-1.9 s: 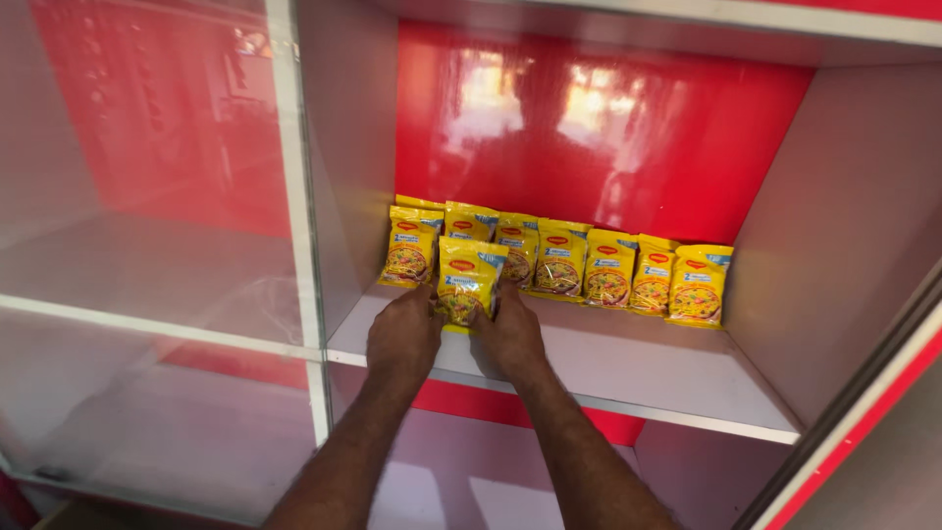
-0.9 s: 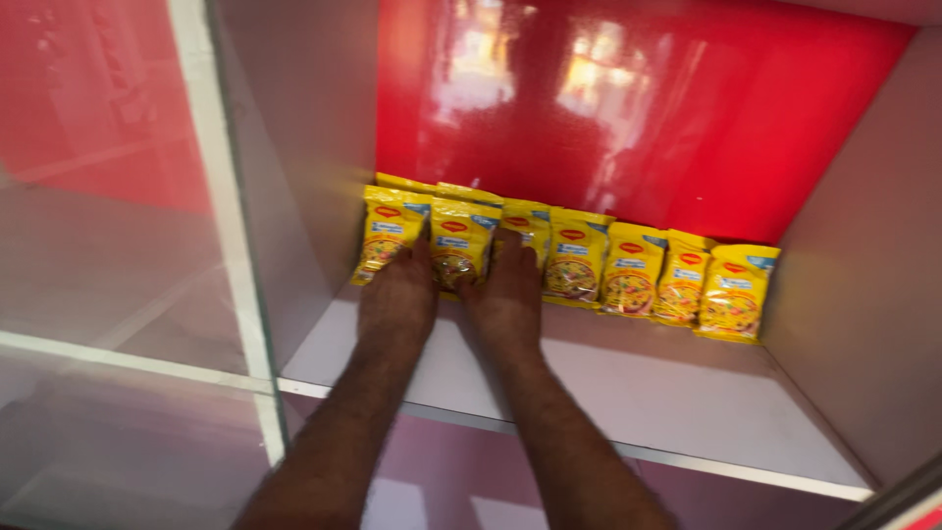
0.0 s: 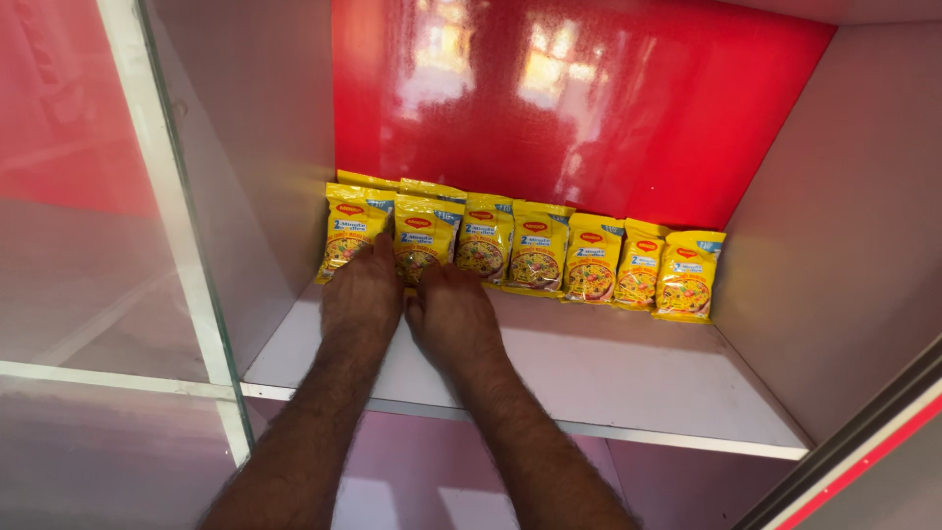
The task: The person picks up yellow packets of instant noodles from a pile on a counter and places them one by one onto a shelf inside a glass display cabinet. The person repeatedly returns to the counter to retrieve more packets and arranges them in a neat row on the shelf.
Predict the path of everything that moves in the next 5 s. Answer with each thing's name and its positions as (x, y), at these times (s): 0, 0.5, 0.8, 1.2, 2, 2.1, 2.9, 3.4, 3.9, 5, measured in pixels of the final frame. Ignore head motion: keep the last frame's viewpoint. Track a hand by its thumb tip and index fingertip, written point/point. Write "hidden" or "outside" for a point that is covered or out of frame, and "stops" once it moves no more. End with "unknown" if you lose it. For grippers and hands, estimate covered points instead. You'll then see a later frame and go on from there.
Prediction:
yellow Maggi noodle packet: (424, 240) (422, 260) (422, 260) (422, 260) (425, 294) (425, 287) (426, 245) (424, 246) (428, 247) (461, 305)
left hand: (388, 271)/(382, 256) (390, 311)/(386, 278) (406, 348)/(389, 318) (414, 363)/(403, 329) (405, 321)/(371, 310) (403, 318)/(372, 308) (406, 300)/(374, 253) (394, 300)/(381, 270) (406, 297)/(385, 269) (387, 406)/(385, 355)
right hand: (413, 303)/(423, 283) (415, 346)/(427, 323) (415, 364)/(425, 327) (429, 398)/(440, 344) (424, 327)/(442, 308) (425, 309)/(445, 292) (436, 279)/(458, 270) (427, 281)/(463, 262) (414, 296)/(430, 286) (397, 411)/(403, 352)

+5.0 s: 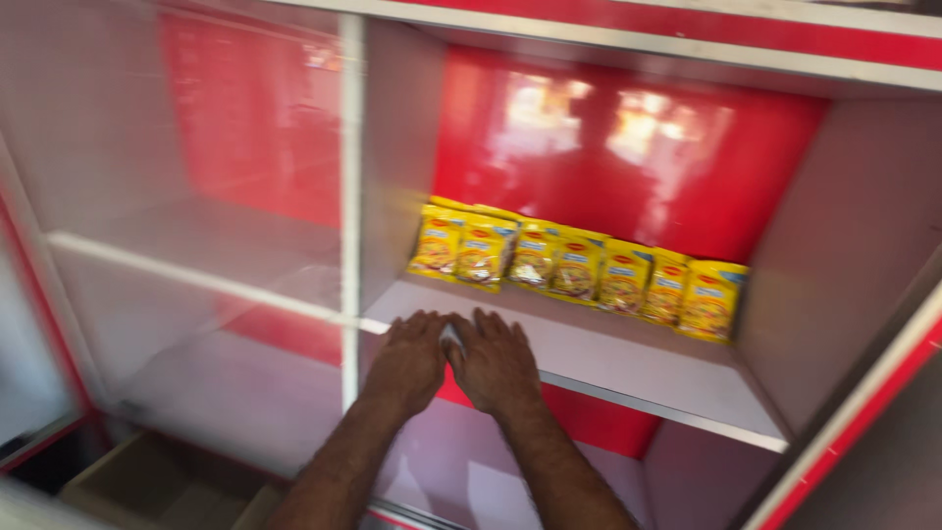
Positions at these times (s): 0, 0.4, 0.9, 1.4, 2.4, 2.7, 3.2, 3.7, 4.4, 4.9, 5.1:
left hand: (441, 346)/(444, 314) (301, 480)/(303, 416) unknown
right hand: (447, 345)/(456, 313) (310, 448)/(321, 385) unknown

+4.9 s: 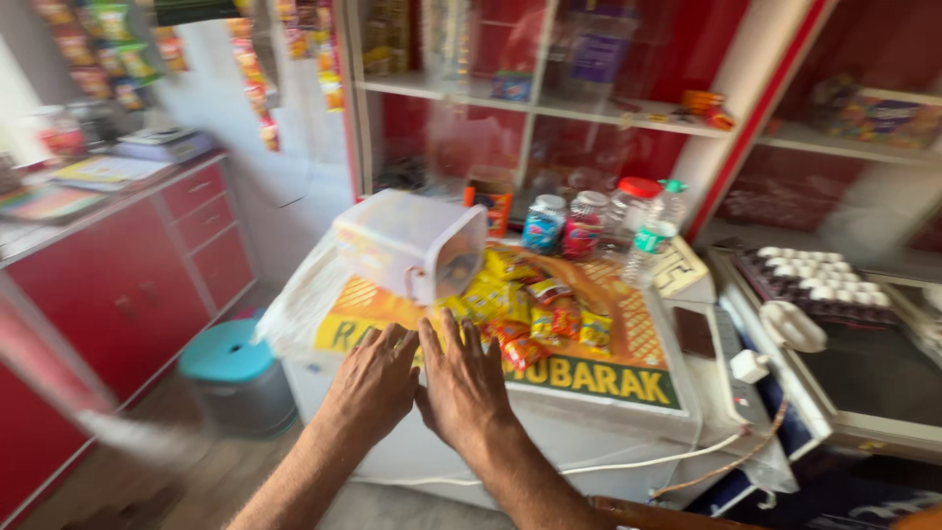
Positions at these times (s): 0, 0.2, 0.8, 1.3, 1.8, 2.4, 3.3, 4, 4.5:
small yellow noodle packet: hidden hidden hidden (492, 284) (495, 282) (485, 261) (500, 259) stops
left hand: (413, 375)/(417, 340) (425, 338)/(434, 307) (460, 313)/(470, 296) (474, 328)/(483, 301) (486, 307)/(496, 288) (463, 272)/(472, 269) (484, 309)/(483, 302) (481, 330)/(483, 296) (484, 323)/(479, 287)
right hand: (419, 393)/(429, 318) (435, 364)/(444, 300) (473, 328)/(480, 285) (499, 326)/(500, 293) (491, 329)/(501, 301) (496, 304)/(507, 285) (492, 306)/(503, 285) (495, 311)/(493, 291) (491, 311)/(491, 287)

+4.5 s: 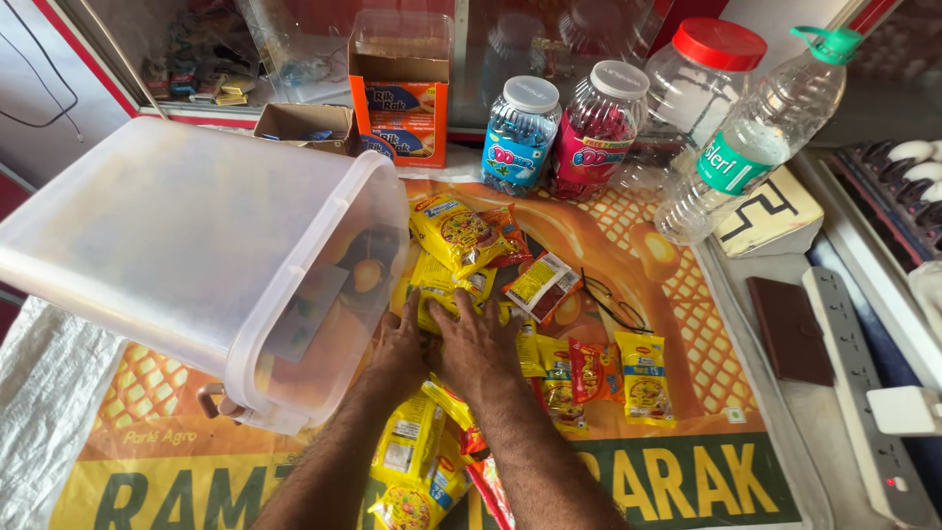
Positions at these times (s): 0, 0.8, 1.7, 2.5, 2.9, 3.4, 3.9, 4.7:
yellow Maggi noodle packet: (442, 306) (441, 316) (448, 287) (444, 317) (465, 316) (490, 293) (485, 305) (527, 438)
left hand: (431, 356)/(414, 288) (432, 362)/(409, 291) (438, 360)/(417, 291) (437, 364)/(419, 318) (428, 303)/(425, 302) (445, 298)/(459, 299) (465, 250)/(454, 257) (501, 298)/(497, 268)
right hand: (439, 357)/(436, 301) (449, 341)/(467, 308) (458, 302)/(470, 301) (438, 330)/(464, 268) (458, 330)/(480, 296) (517, 262)/(527, 242) (489, 319)/(513, 283) (530, 304)/(561, 281)

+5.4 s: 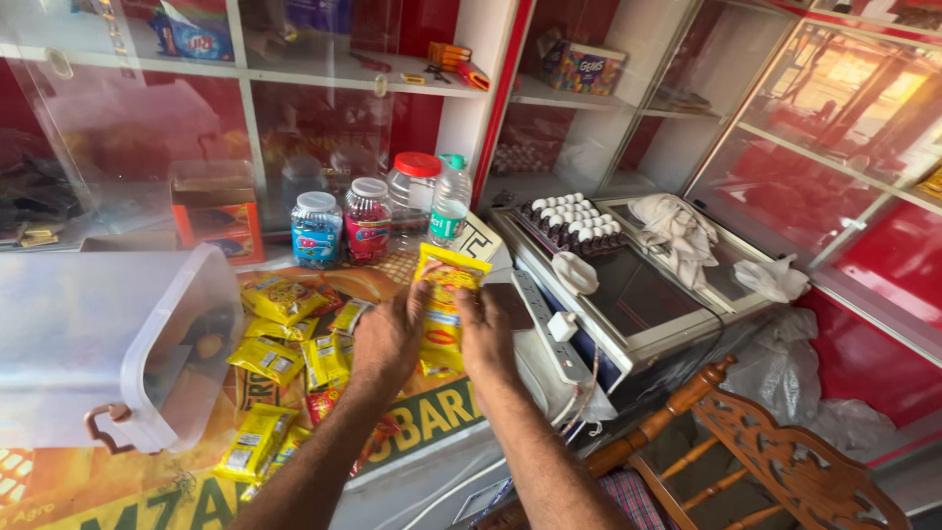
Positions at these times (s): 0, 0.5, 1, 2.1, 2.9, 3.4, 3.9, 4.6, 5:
yellow Maggi noodle packet: (445, 306) (656, 408) outside outside outside outside outside outside outside
left hand: (422, 283)/(418, 303) (615, 359)/(595, 361) (822, 495)/(810, 421) outside outside outside outside outside outside
right hand: (463, 290)/(459, 284) (660, 370)/(622, 358) outside outside outside outside outside outside outside

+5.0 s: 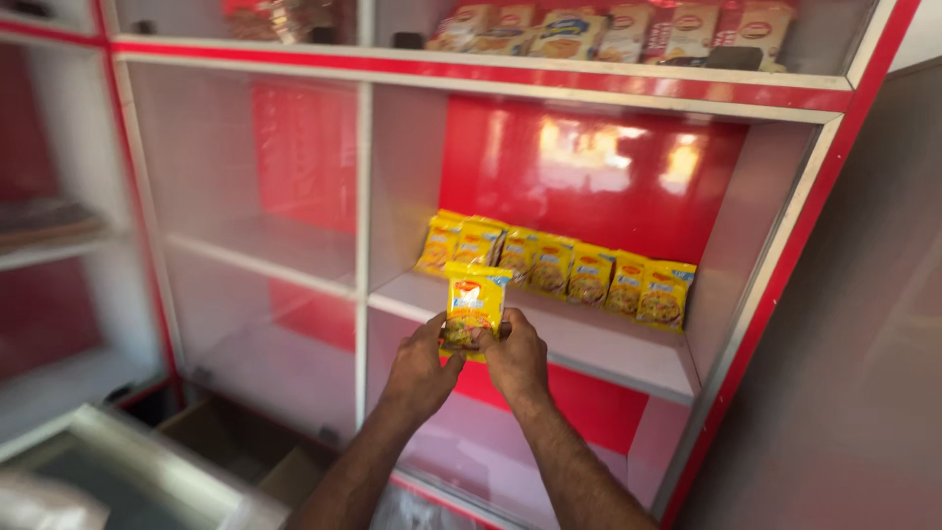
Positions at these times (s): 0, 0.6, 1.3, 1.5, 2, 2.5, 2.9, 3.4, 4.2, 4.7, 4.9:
yellow Maggi noodle packet: (474, 309) (499, 255) (507, 244) (509, 245) (511, 253) (506, 250) (500, 257) (500, 257) (500, 257) hidden hidden
left hand: (459, 352)/(451, 310) (486, 278)/(482, 260) (495, 263)/(489, 248) (497, 263)/(492, 249) (498, 263)/(495, 258) (495, 281)/(496, 277) (495, 303)/(497, 291) (470, 322)/(472, 302) (178, 501)/(172, 453) unknown
right hand: (476, 330)/(492, 319) (504, 273)/(517, 262) (512, 249)/(530, 237) (515, 255)/(528, 252) (521, 259)/(533, 262) (498, 291)/(500, 289) (500, 301)/(509, 288) (477, 316)/(489, 297) (182, 497)/(195, 416) unknown

